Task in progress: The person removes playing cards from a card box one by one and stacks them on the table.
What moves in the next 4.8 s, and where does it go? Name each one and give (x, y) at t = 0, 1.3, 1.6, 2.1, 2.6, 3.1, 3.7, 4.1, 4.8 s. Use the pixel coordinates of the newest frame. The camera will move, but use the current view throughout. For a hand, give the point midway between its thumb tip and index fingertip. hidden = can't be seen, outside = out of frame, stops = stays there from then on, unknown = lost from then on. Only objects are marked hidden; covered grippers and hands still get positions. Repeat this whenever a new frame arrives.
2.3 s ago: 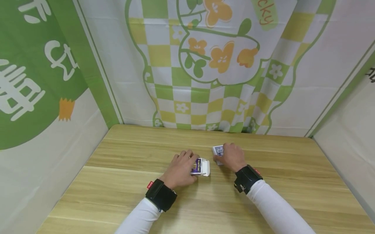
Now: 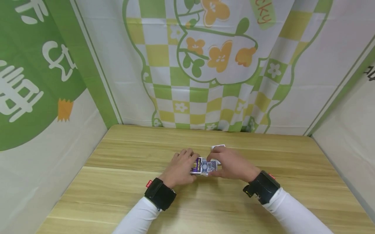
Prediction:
blue-backed playing card: (209, 167) (219, 152) stops
right hand: (203, 167) (214, 152) (214, 154) (213, 155) (205, 154) (200, 167) (201, 170) (207, 169) (201, 175)

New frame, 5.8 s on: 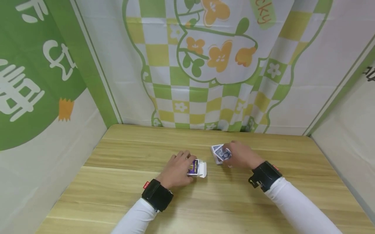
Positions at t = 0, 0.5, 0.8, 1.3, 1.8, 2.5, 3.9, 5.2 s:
blue-backed playing card: hidden hidden hidden hidden hidden hidden (209, 170) (217, 150)
right hand: (217, 156) (213, 153) (213, 154) (212, 155) (212, 152) (199, 168) (200, 174) (212, 152)

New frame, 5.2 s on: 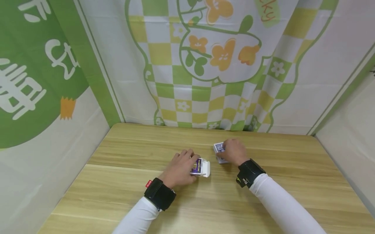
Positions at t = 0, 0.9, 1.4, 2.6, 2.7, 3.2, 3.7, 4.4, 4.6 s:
blue-backed playing card: hidden hidden hidden (209, 167) (211, 167) (214, 169) (227, 147) (220, 150) (221, 151)
right hand: (214, 151) (215, 154) (204, 164) (206, 161) (204, 166) (209, 172) (220, 150) (215, 151) (215, 153)

